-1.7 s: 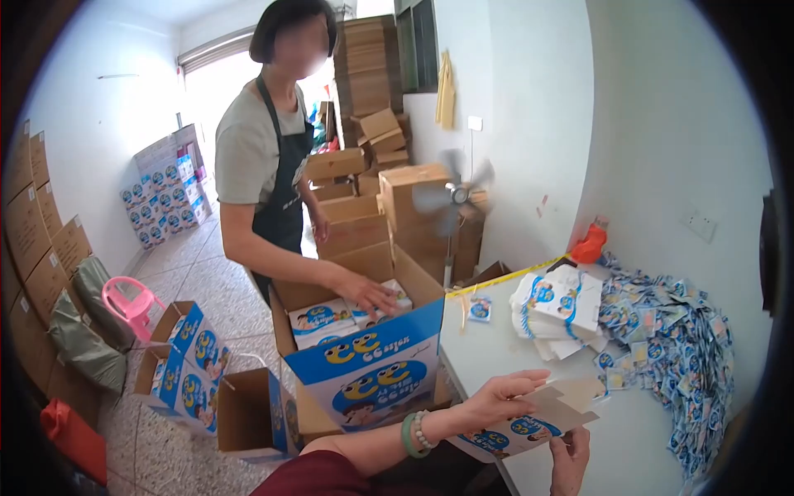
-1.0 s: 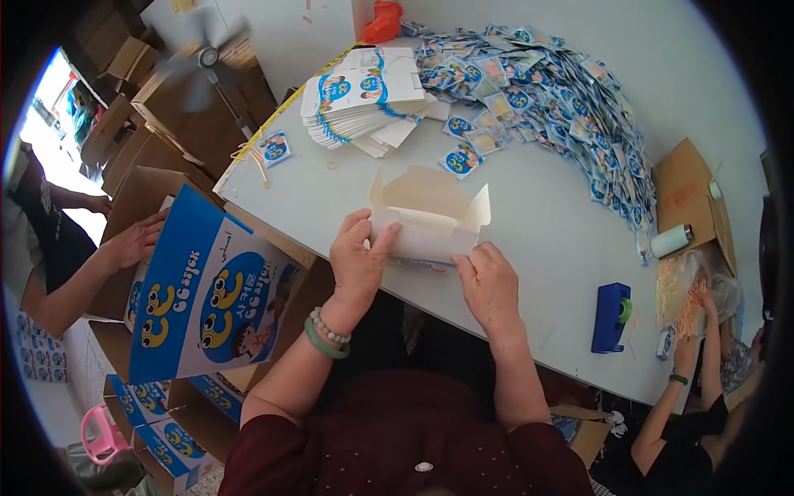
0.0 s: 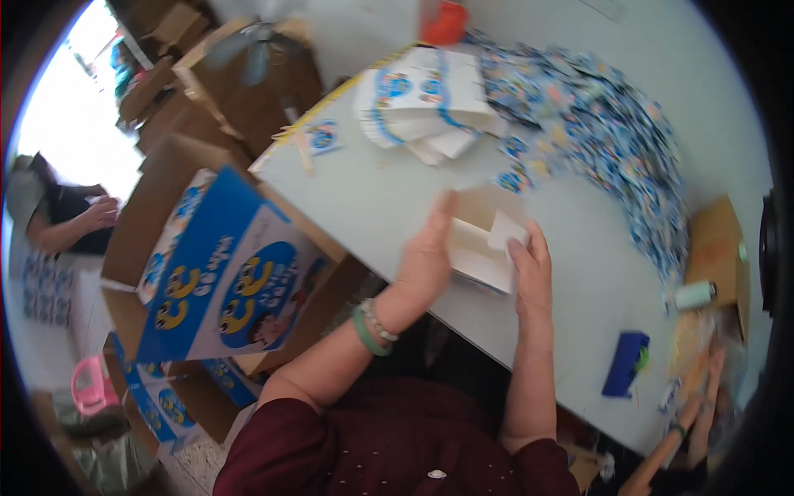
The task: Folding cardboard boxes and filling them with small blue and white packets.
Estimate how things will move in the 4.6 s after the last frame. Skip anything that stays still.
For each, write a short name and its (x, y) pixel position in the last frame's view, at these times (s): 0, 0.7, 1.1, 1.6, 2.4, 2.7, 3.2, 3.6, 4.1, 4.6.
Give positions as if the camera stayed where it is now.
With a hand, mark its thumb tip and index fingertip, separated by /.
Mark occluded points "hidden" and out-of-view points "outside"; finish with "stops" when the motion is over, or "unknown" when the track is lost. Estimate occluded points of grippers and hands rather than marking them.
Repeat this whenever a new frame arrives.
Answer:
small white and blue cardboard box: (481, 242) (478, 243) (479, 254) (483, 285) (410, 195) (395, 184) (396, 174) stops
blue and white packet: (512, 146) (512, 146) (512, 146) (512, 146) (512, 146) (519, 152) (532, 228) (532, 228) (532, 228) hidden
left hand: (446, 238)/(456, 198) (463, 204)/(469, 192) (464, 214)/(459, 197) (441, 266)/(437, 249) (402, 271)/(400, 250) (404, 238)/(417, 220) (432, 268)/(433, 253) (434, 276)/(435, 254) (426, 266)/(428, 249) (431, 264)/(433, 246)
right hand: (525, 249)/(537, 226) (516, 267)/(513, 247) (497, 258)/(509, 219) (527, 298)/(510, 296) (485, 225)/(502, 190) (515, 164)/(530, 145) (531, 206)/(543, 183) (493, 83)/(493, 77) (548, 156)/(543, 138) (568, 186)/(565, 176)

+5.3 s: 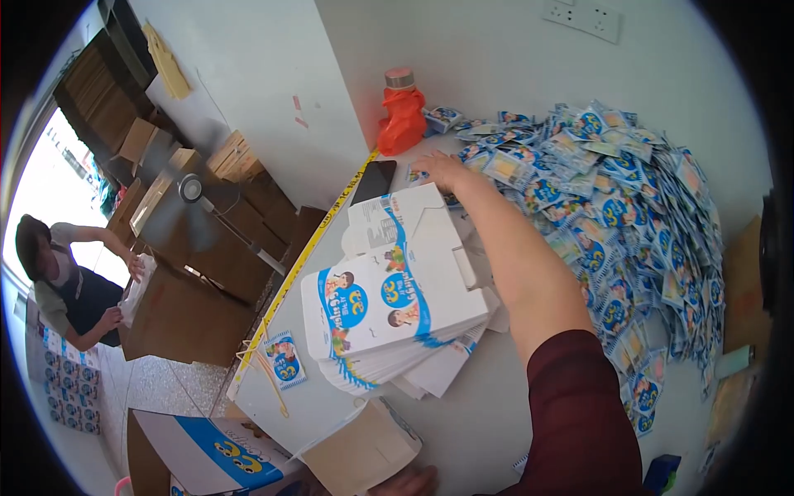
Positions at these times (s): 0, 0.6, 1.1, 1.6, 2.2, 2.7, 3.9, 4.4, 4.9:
stack of blue and white packets: hidden hidden hidden hidden hidden (515, 437) (524, 463) (522, 480) (525, 489)
blue and white packet: hidden hidden hidden (500, 223) (494, 351) stops
left hand: (424, 490)/(430, 476) (422, 483)/(423, 470) (425, 482)/(424, 469) (430, 482)/(428, 467) (431, 471)/(428, 456) (427, 461)/(426, 452) (466, 453)/(457, 446) (474, 441)/(468, 437) (477, 441)/(470, 432)
right hand: (419, 186)/(413, 167) (518, 236)/(514, 227) (568, 348)/(563, 345) (484, 197)/(477, 190) (552, 372)/(550, 360) (521, 464)/(519, 453) (531, 468)/(534, 461) (529, 481)/(529, 479) (529, 490)/(530, 488)

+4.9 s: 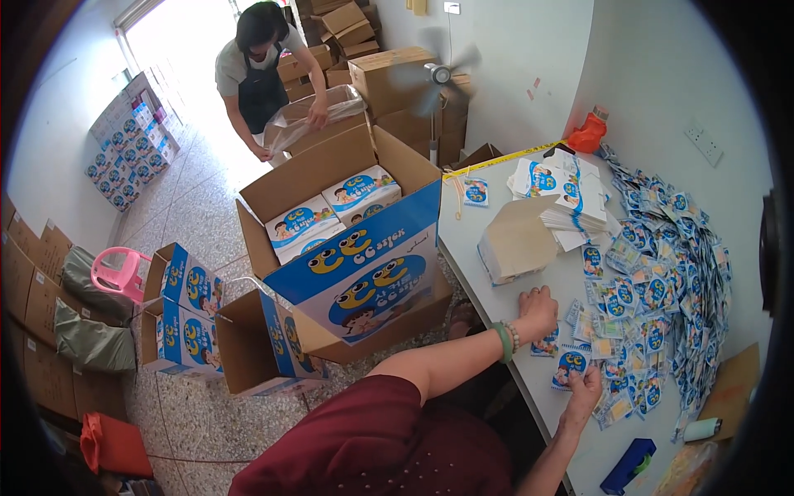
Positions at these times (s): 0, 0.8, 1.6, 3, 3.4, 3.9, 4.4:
stack of blue and white packets: (572, 368) (566, 351) (516, 311) (528, 318) (524, 312) (530, 324) (526, 326)
left hand: (550, 324)/(548, 315) (567, 329)/(563, 328) (527, 303)/(526, 301) (537, 325)/(538, 313) (532, 314)/(533, 310) (537, 323)/(540, 319) (533, 316)/(535, 313)
right hand: (573, 372)/(576, 368) (567, 354)/(570, 346) (560, 360)/(571, 350) (591, 356)/(599, 347) (560, 365)/(574, 364) (555, 351)/(563, 343) (576, 333)/(584, 331)

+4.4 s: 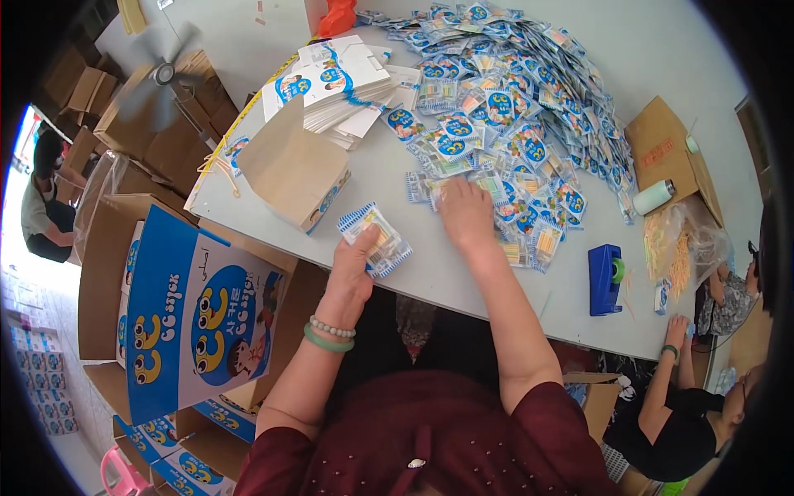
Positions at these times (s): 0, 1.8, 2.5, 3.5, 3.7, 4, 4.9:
stack of blue and white packets: (376, 239) (378, 237) (387, 241) (380, 246) (378, 248) (396, 244) (388, 248)
clear-backed packet with yellow contents: (510, 252) (510, 252) (527, 250) (431, 259) (433, 278) (430, 258) hidden
clear-backed packet with green contents: hidden (479, 189) (479, 189) (479, 189) (479, 189) (479, 189) (476, 229)
left hand: (374, 226)/(375, 219) (388, 231)/(390, 219) (388, 233)/(389, 222) (382, 244)/(382, 228) (388, 244)/(384, 229) (409, 252)/(401, 227) (393, 234)/(394, 227)
right hand: (435, 205)/(443, 196) (423, 240)/(418, 222) (471, 238)/(491, 216) (429, 264)/(435, 252) (442, 268)/(446, 260) (433, 261)/(432, 241) (470, 199)/(459, 177)

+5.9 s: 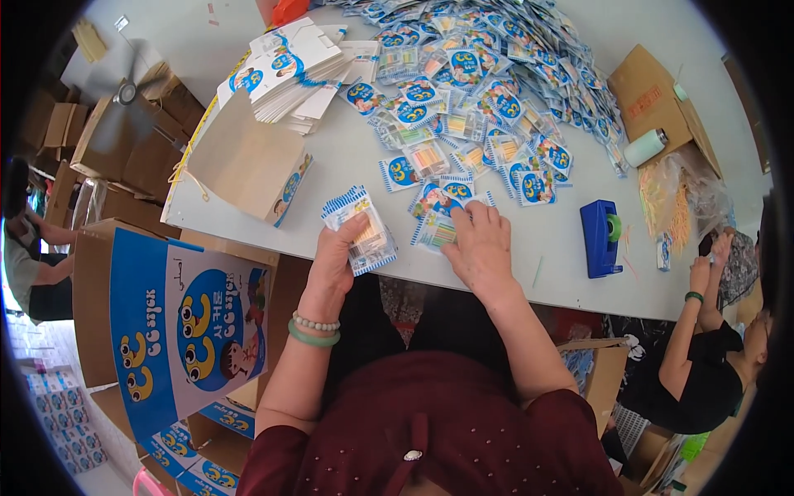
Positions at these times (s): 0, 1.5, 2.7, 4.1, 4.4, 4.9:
stack of blue and white packets: (360, 229) (370, 232) (370, 231) (371, 229) (384, 228) (388, 227)
small bunch of blue and white packets: hidden (459, 218) (440, 191) (453, 218) (426, 167) (450, 184)
left hand: (363, 216)/(365, 206) (370, 219)/(375, 205) (367, 224)/(373, 207) (367, 221)/(373, 205) (387, 222)/(389, 208) (395, 218)/(399, 203)
right hand: (458, 241)/(457, 215) (484, 220)/(481, 203) (450, 204)/(456, 186) (452, 229)/(453, 201) (427, 188)/(428, 153) (450, 199)/(453, 171)

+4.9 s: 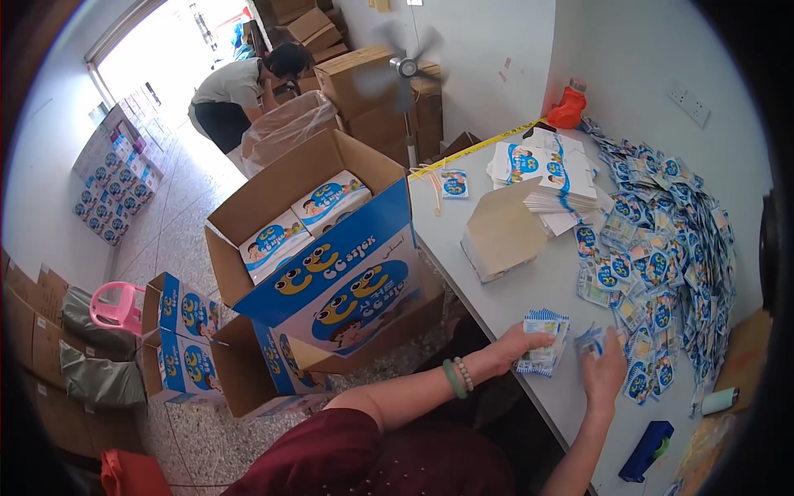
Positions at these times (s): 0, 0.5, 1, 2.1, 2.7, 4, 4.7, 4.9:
small white and blue cardboard box: (505, 234) (505, 234) (505, 234) (519, 234) (544, 276) stops
stack of blue and white packets: (542, 342) (546, 330) (552, 341) (512, 295) (542, 281) (540, 295) (534, 295) (532, 293)
small bunch of blue and white packets: (595, 343) (562, 350) hidden hidden hidden hidden hidden hidden
left hand: (553, 340)/(559, 332) (552, 326)/(553, 311) (555, 353)/(560, 318) (518, 303)/(526, 279) (544, 282)/(546, 264) (529, 277)/(529, 258) (525, 283)/(517, 278) (522, 260)/(519, 246)
right hand: (588, 353)/(603, 336) (558, 352)/(562, 333) (566, 342)/(562, 327) (551, 262)/(556, 252) (540, 320)/(558, 304) (551, 327)/(554, 318) (549, 328)/(553, 318) (556, 328)/(564, 318)

